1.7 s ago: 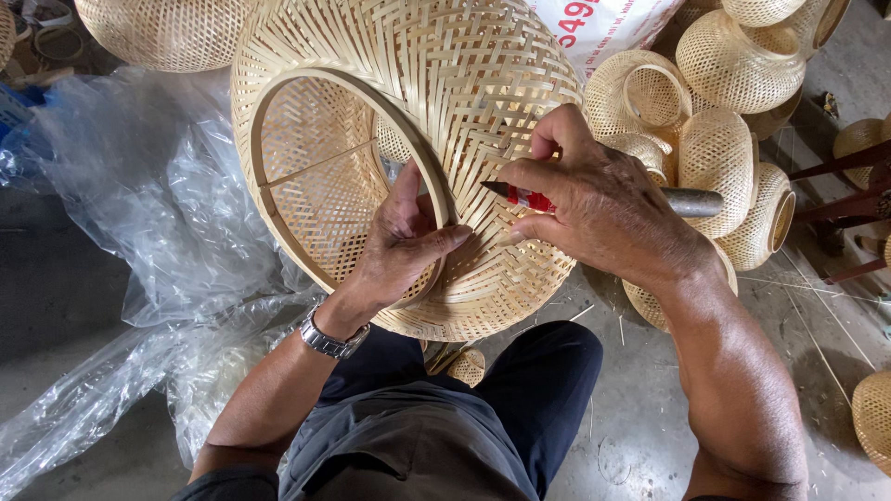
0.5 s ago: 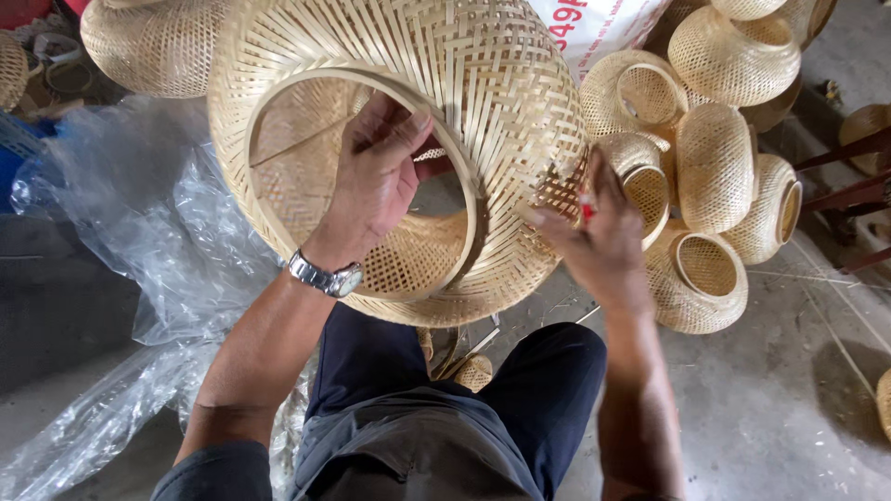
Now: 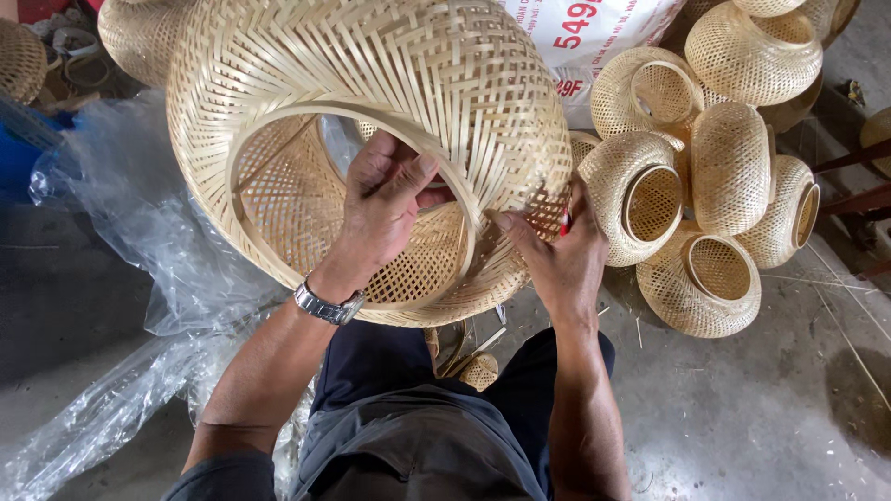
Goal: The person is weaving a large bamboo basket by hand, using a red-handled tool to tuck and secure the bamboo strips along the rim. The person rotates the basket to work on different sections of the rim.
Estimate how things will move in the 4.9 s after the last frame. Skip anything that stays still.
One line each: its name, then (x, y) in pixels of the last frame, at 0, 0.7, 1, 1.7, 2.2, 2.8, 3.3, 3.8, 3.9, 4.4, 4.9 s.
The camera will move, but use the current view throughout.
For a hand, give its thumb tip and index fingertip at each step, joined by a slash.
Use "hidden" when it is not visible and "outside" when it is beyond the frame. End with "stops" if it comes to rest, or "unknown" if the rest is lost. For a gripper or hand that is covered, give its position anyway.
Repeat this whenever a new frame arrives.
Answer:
large woven bamboo basket: (369, 146) (370, 147) (367, 147) (366, 149) (374, 150) (430, 165) (474, 176) (494, 183) (496, 183) (579, 148) (460, 158)
knife with red-wrapped blade: (565, 225) (573, 271) (535, 265) (525, 268) (582, 262) (644, 247) (641, 270) (645, 292) (635, 316) (495, 356) (548, 316)
left hand: (427, 162)/(435, 139) (452, 200)/(450, 182) (460, 211)/(454, 189) (456, 216)/(451, 188) (466, 227)/(462, 205) (464, 251)/(458, 203) (474, 299)/(476, 258) (556, 173)/(562, 178) (563, 151)/(568, 160) (491, 59)/(558, 52) (247, 166)/(300, 140)
right hand: (498, 218)/(545, 179) (520, 240)/(549, 202) (476, 255)/(507, 194) (470, 259)/(494, 199) (527, 243)/(539, 208) (617, 224)/(621, 193) (643, 244)/(640, 229) (654, 255)/(642, 242) (662, 260)/(647, 254) (540, 279)/(506, 285) (648, 234)/(607, 213)

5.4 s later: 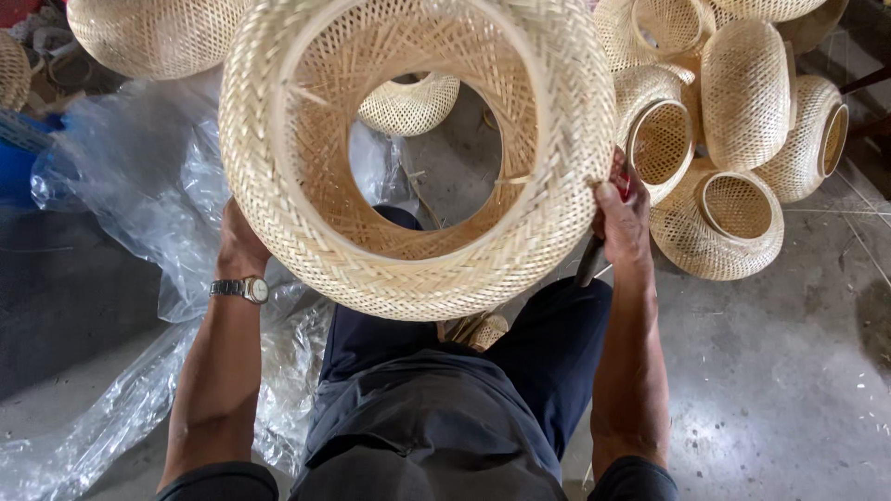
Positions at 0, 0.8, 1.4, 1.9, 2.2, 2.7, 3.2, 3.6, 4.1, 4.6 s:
large woven bamboo basket: (416, 125) (382, 133) (364, 110) (393, 116) (432, 141) (469, 156) (459, 158) (426, 147) (405, 150) (390, 137)
knife with red-wrapped blade: (606, 225) (583, 224) (584, 241) (587, 250) (585, 276) (593, 290) (588, 288) (574, 286) (565, 292) (542, 305)
left hand: (249, 177)/(273, 161) (226, 200)/(242, 176) (191, 201)/(204, 160) (192, 169)/(212, 136) (233, 155)/(264, 135) (270, 142)/(311, 138) (248, 150)/(291, 142) (210, 152)/(244, 133) (200, 225)/(220, 204) (403, 138)/(375, 94)
right hand: (600, 184)/(605, 155) (557, 211)/(581, 146) (562, 243)/(588, 160) (567, 247)/(584, 195) (575, 273)/(581, 240) (587, 284)/(586, 261) (580, 285)/(578, 263) (571, 289)/(572, 239) (544, 289)/(570, 232) (516, 294)/(554, 236)

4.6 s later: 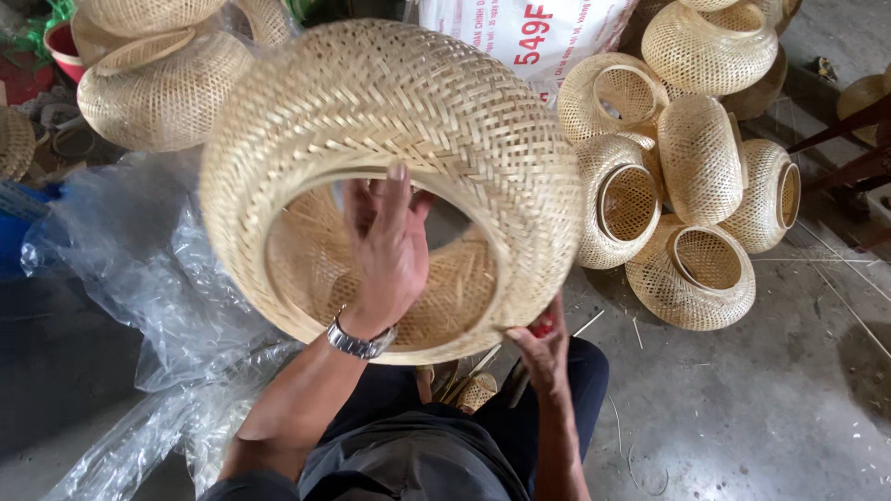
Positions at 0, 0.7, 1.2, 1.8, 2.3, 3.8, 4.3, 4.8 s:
large woven bamboo basket: (391, 191) (240, 175) (265, 184) (257, 188) (265, 185) (248, 193) (254, 188) (325, 193)
knife with red-wrapped blade: (535, 342) (492, 373) (486, 364) (476, 347) (463, 302) (464, 316) (468, 308) (539, 257)
left hand: (404, 191)/(381, 155) (364, 167)/(343, 142) (340, 187)/(322, 170) (313, 209)/(285, 172) (369, 226)/(345, 197) (383, 238)/(359, 212) (380, 228)/(357, 220) (384, 198)/(369, 177)
right hand: (509, 332)/(542, 277) (497, 331)/(483, 329) (498, 299)/(489, 282) (475, 307)/(476, 273) (454, 303)/(456, 268) (458, 266)/(454, 228) (465, 265)/(455, 222) (473, 273)/(457, 205)

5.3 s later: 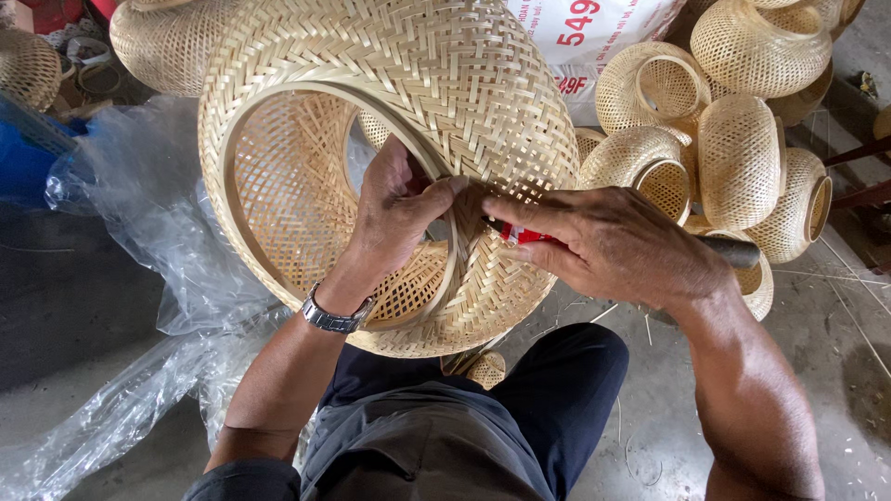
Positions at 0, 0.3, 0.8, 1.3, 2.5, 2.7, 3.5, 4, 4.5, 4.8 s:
large woven bamboo basket: (387, 167) (389, 167) (372, 162) (330, 138) (344, 138) (342, 137) (362, 144) (348, 122) (328, 106) (338, 121)
knife with red-wrapped blade: (613, 242) (618, 237) (645, 186) (571, 249) (507, 248) (515, 252) (578, 263) (562, 278) (561, 272) (567, 256)
left hand: (453, 184)/(447, 147) (452, 184)/(447, 148) (437, 178)/(431, 142) (458, 203)/(443, 171) (456, 226)/(464, 216) (451, 223)/(460, 209) (394, 187)/(417, 159) (432, 151)/(431, 110) (445, 200)/(440, 173) (463, 224)/(461, 196)
right hand: (516, 255)/(491, 209) (523, 244)/(495, 211) (636, 178)/(647, 144) (553, 246)/(575, 200) (485, 240)/(489, 181) (483, 233)/(482, 187) (581, 198)/(567, 193) (549, 225)/(540, 231) (548, 217)/(538, 230) (541, 212)/(556, 189)

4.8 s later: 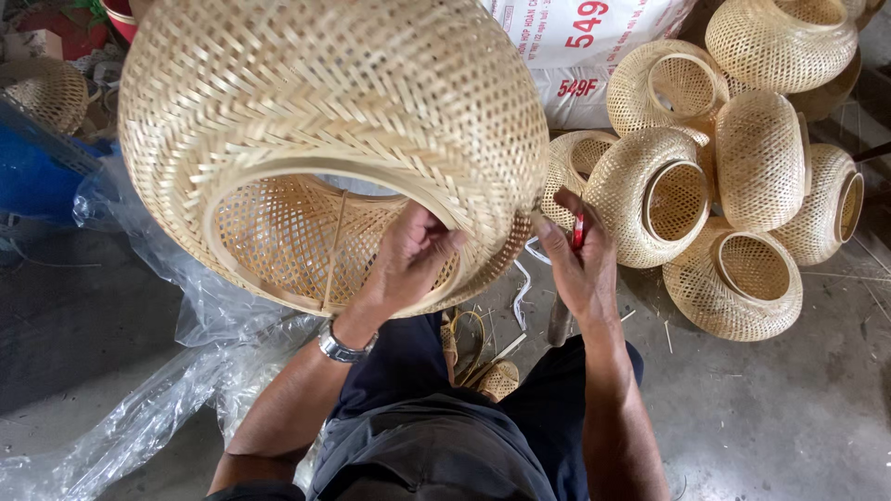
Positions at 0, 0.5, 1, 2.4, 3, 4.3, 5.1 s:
large woven bamboo basket: (334, 136) (365, 140) (375, 141) (360, 138) (357, 164) stops
knife with red-wrapped blade: (571, 264) (510, 269) (509, 260) (560, 260) (549, 269) (544, 311) (574, 331)
left hand: (462, 235)/(459, 207) (483, 256)/(497, 224) (498, 264)/(505, 240) (447, 190)/(451, 166) (411, 205)/(413, 173) (462, 257)/(458, 250) (465, 259)/(459, 248)
right hand: (542, 221)/(558, 196) (474, 251)/(508, 229) (481, 239)/(495, 227) (540, 249)/(574, 188) (523, 256)/(539, 223) (517, 300)/(522, 285) (529, 294)/(538, 308)

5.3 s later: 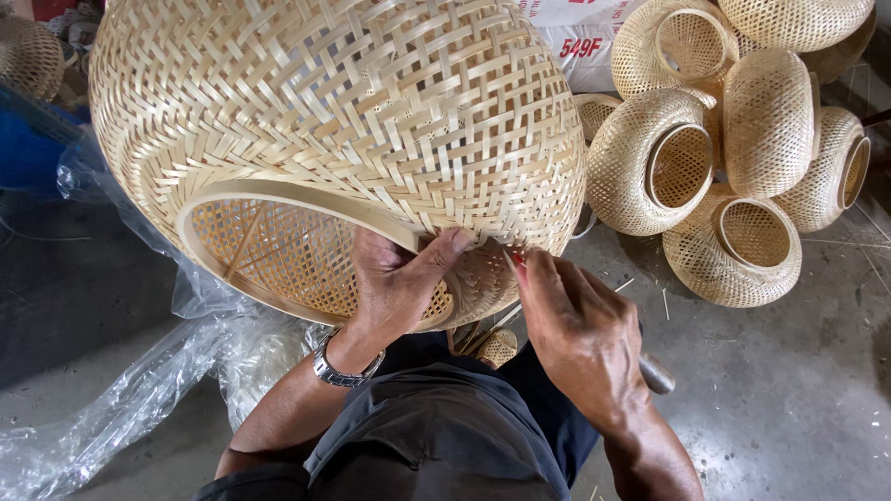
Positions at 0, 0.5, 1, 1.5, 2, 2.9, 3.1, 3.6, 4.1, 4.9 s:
large woven bamboo basket: (337, 139) (334, 138) (343, 139) (345, 140) (319, 134) (290, 137) (277, 136) (264, 146) (258, 147) (252, 136)
knife with red-wrapped blade: (578, 312) (572, 304) (555, 317) (559, 313) (523, 283) (519, 286) (511, 273) (488, 301) (486, 295) (567, 278)
left hand: (464, 237)/(457, 220) (464, 232)/(455, 212) (459, 229)/(447, 214) (461, 234)/(451, 217) (457, 220)/(451, 211) (444, 211)/(447, 215) (443, 207)/(442, 228) (451, 206)/(454, 223) (451, 202)/(456, 217) (406, 188)/(398, 231)
right hand: (525, 271)/(535, 274) (508, 269)/(525, 245) (502, 289)/(520, 263) (504, 285)/(522, 255) (487, 280)/(509, 214) (487, 260)/(494, 214) (478, 262)/(516, 196) (482, 252)/(499, 193) (479, 248)/(488, 197) (567, 219)/(568, 223)

